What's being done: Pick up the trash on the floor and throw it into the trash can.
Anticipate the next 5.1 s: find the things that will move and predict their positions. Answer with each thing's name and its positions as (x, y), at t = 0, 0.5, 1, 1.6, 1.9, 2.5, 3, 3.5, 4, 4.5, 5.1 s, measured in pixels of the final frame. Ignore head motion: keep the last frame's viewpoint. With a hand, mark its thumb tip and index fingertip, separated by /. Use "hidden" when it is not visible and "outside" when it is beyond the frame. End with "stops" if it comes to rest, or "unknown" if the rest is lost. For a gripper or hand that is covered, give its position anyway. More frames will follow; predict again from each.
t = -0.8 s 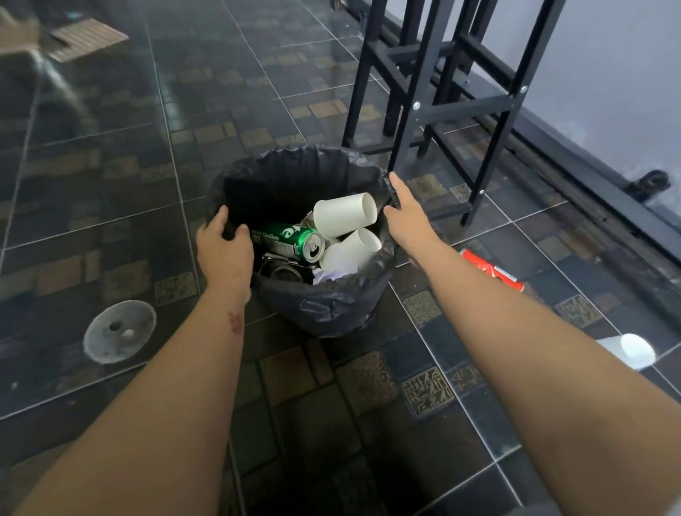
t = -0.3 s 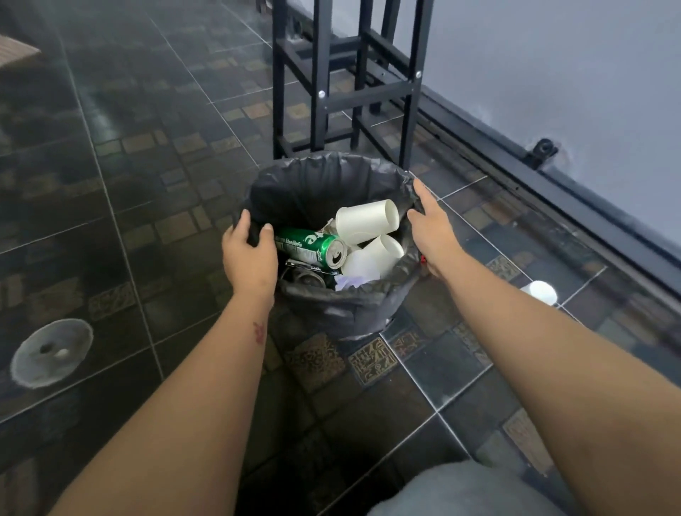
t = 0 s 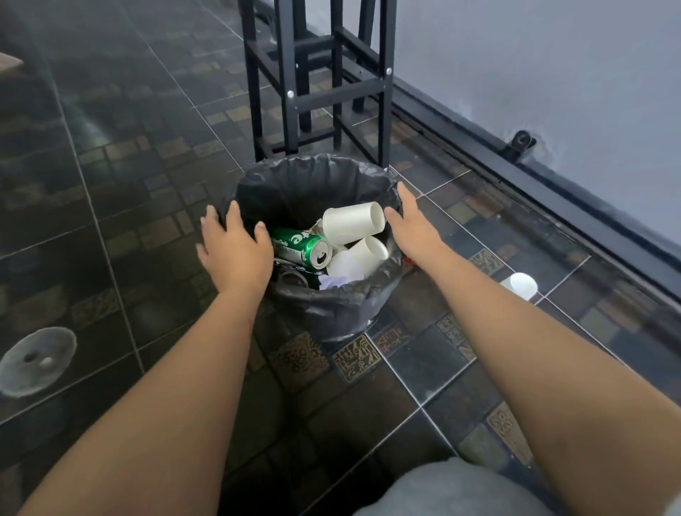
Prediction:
trash can with black liner: (319, 245) (319, 245) (319, 245) (319, 245) (319, 245) (319, 245) (319, 245) (319, 245) (324, 245) (333, 229) hidden
red Coca-Cola can: (407, 247) (407, 247) (407, 247) (399, 254) (434, 255) (441, 148) (297, 234) (296, 251) (296, 251) (299, 233) hidden
white paper cup: (519, 286) (519, 286) (519, 286) (502, 282) (513, 276) (494, 181) (348, 202) (334, 226) (334, 226) (347, 207) hidden
left hand: (256, 220)/(228, 201) (436, 240)/(421, 204) (429, 277)/(443, 240) (415, 272)/(422, 242) (454, 269)/(451, 238) (469, 143)/(407, 102) (293, 192)/(242, 180) (252, 219)/(236, 210) (243, 232)/(240, 203) (243, 207)/(238, 173) unknown
right hand: (387, 206)/(399, 181) (484, 243)/(501, 219) (506, 286)/(517, 258) (493, 284)/(504, 264) (504, 279)/(514, 254) (489, 182)/(526, 147) (343, 213)/(366, 181) (378, 197)/(383, 185) (390, 209)/(388, 178) (420, 188)/(421, 153) unknown

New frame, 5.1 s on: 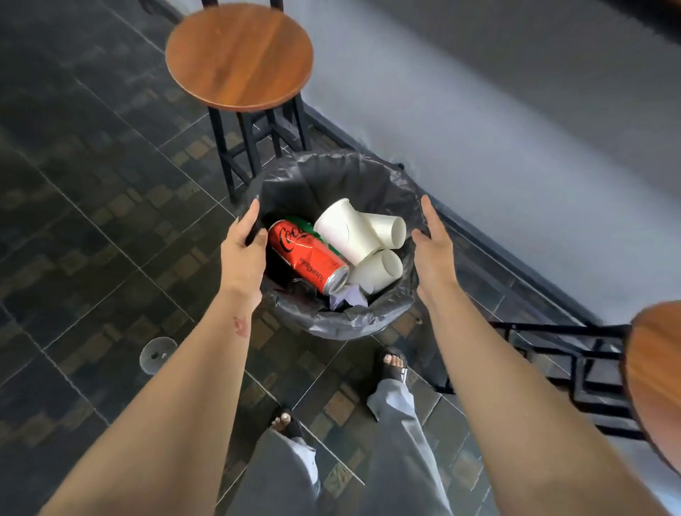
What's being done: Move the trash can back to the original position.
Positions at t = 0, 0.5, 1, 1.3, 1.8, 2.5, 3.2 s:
trash can with black liner: (335, 243) (452, 354) outside outside outside outside (680, 417)
red Coca-Cola can: (308, 256) (431, 375) outside outside outside outside outside
white paper cup: (347, 231) (478, 339) outside outside outside outside outside
left hand: (264, 234)/(261, 201) (389, 318)/(396, 270) outside outside outside outside outside/(679, 395)
right hand: (418, 232)/(423, 196) (612, 421)/(638, 364) outside outside outside outside outside

